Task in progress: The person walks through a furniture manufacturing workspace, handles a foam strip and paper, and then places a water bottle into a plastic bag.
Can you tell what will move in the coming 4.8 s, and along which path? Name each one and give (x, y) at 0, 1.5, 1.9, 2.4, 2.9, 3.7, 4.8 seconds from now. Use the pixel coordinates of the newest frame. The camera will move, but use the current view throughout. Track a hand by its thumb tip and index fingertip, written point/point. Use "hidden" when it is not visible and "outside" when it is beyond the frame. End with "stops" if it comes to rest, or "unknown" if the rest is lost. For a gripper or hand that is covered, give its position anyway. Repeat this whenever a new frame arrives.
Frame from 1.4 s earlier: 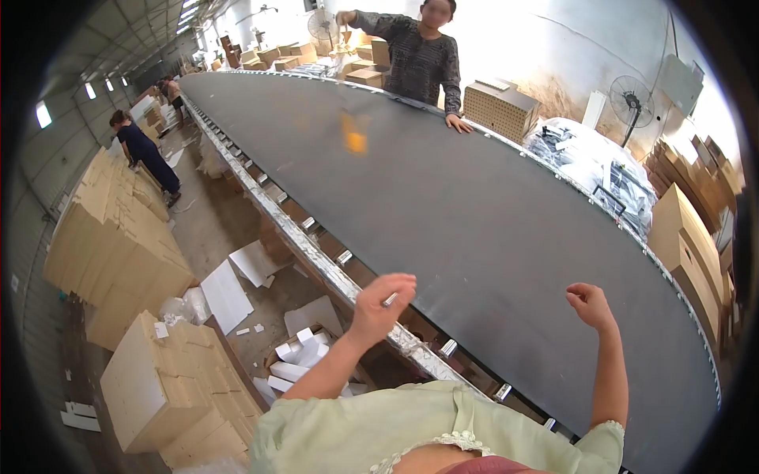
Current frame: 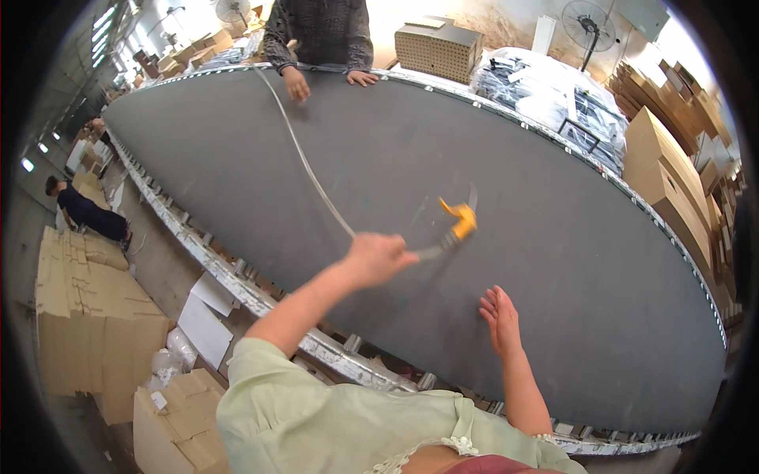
yellow air blow gun with hose: (463, 223) (500, 459) (504, 440) (505, 434) (495, 432) (453, 397) (426, 379)
left hand: (416, 259)/(394, 257) (302, 358)/(290, 363) (311, 352)/(299, 354) (320, 339)/(306, 343) (314, 339)/(302, 341) (275, 304)/(264, 308) (263, 308)/(254, 312)
right hand: (501, 294)/(493, 288) (500, 390)/(473, 380) (498, 381)/(476, 371) (496, 383)/(474, 374) (486, 384)/(464, 376) (437, 368)/(413, 356) (407, 357)/(387, 347)

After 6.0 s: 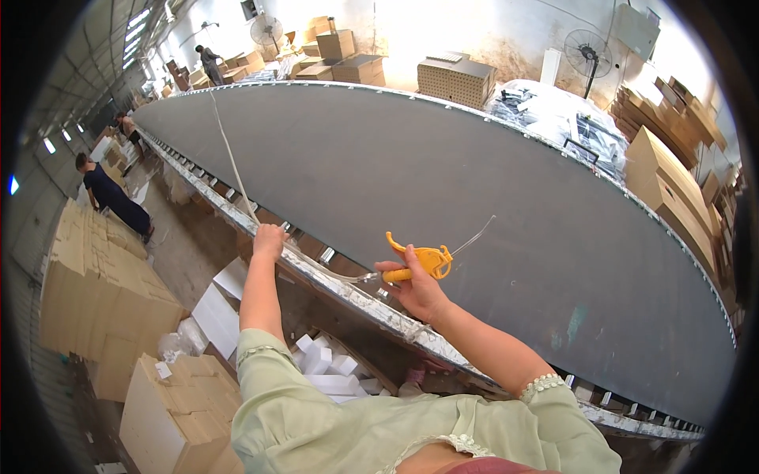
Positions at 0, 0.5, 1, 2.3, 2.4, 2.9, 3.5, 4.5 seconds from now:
yellow air blow gun with hose: (427, 262) (413, 228) (574, 357) outside outside (602, 471) outside outside
left hand: (287, 233)/(280, 237) (290, 224)/(283, 224) (402, 313)/(394, 307) (478, 382)/(459, 375) (488, 380)/(467, 374) (485, 385)/(464, 379) (578, 369)/(558, 370) (587, 429)/(580, 419)
right hand: (411, 246)/(390, 247) (393, 213)/(375, 218) (572, 341)/(559, 331) outside (557, 473)/outside (597, 453)/(591, 456) outside outside

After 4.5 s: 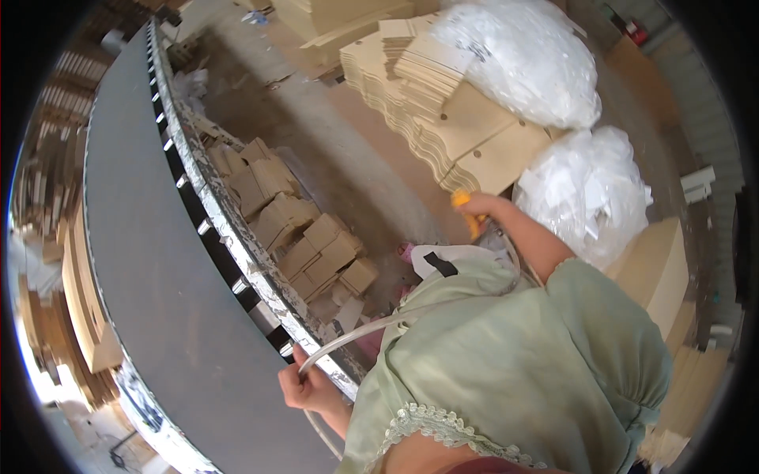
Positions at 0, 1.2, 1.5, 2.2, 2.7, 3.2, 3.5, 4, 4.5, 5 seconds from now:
yellow air blow gun with hose: (464, 204) outside outside outside outside (235, 10) (212, 4) outside outside hidden
left hand: (296, 348)/(308, 375) (233, 94)/(229, 104) (197, 92)/(195, 101) (215, 46)/(209, 50) (191, 80)/(189, 83) (140, 134)/(146, 132) (118, 133)/(122, 135) (155, 69)/(153, 67) (130, 58)/(131, 64) (121, 29)/(124, 28)
right hand: (455, 211)/(461, 213) outside outside outside (336, 22)/(338, 28) (239, 17)/(236, 26) (219, 8)/(214, 16) outside outside outside

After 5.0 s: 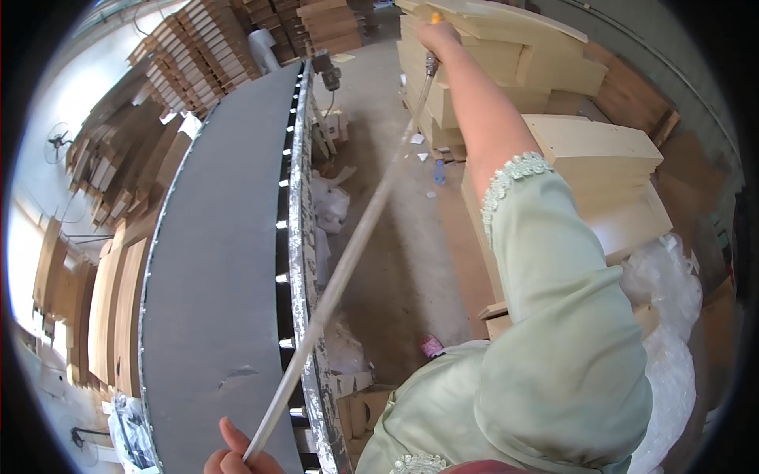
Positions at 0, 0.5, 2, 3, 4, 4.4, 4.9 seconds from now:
yellow air blow gun with hose: (435, 20) (457, 78) hidden (719, 248) hidden hidden hidden
left hand: (226, 425)/(249, 462) (266, 430)/(285, 470) unknown
right hand: (421, 22)/(435, 28) (436, 75)/(449, 81) outside (666, 147)/(656, 150) (715, 217)/(705, 223) (725, 264)/(714, 281) (732, 280)/(719, 290)

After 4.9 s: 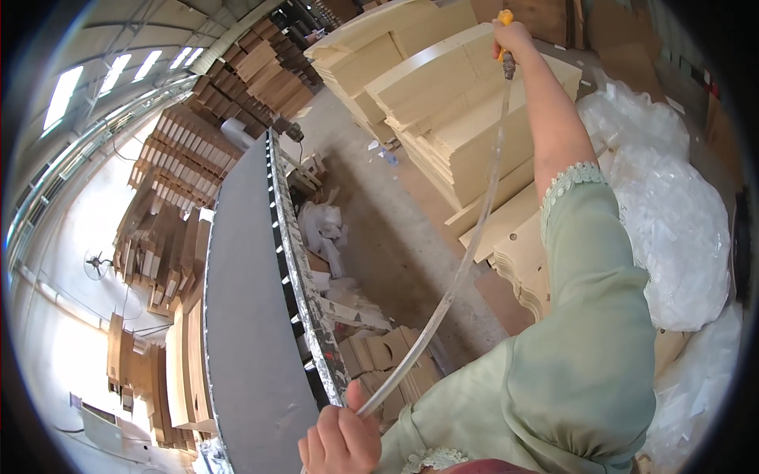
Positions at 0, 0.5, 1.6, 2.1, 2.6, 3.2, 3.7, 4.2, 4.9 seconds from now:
yellow air blow gun with hose: (505, 20) (507, 21) (300, 147) (252, 180) (228, 177) (230, 160) (242, 151) (241, 147) (265, 150)
left hand: (360, 390)/(351, 422) (375, 388)/(370, 423) (307, 415)/(317, 433) (271, 384)/(278, 399) (232, 340)/(236, 352) (222, 293)/(221, 302) (234, 310)/(235, 320) (228, 332)/(232, 344) (234, 340)/(238, 352)
right hand: (495, 21)/(496, 39) (490, 25)/(496, 41) (317, 140)/(333, 134) (269, 164)/(286, 159) (249, 161)/(264, 156) (243, 154)/(252, 153) (266, 133)/(276, 134) (273, 123)/(278, 127) (304, 126)/(302, 135)

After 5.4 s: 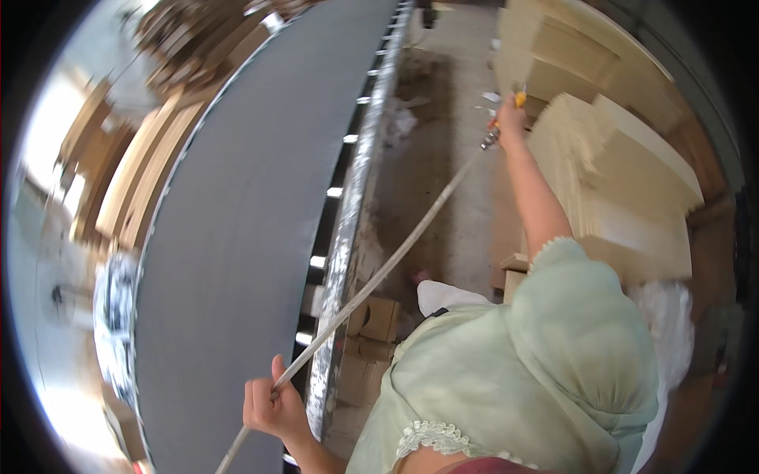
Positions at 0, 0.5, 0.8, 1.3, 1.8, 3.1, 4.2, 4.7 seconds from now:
yellow air blow gun with hose: (518, 101) (301, 220) (269, 361) (300, 449) outside outside outside outside
left hand: (274, 361)/(275, 394) (306, 452)/(318, 466) (328, 447)/(337, 456) outside outside outside outside outside
right hand: (508, 94)/(502, 104) (307, 193)/(300, 201) (271, 372)/(274, 378) (301, 411)/(303, 412) outside outside outside outside

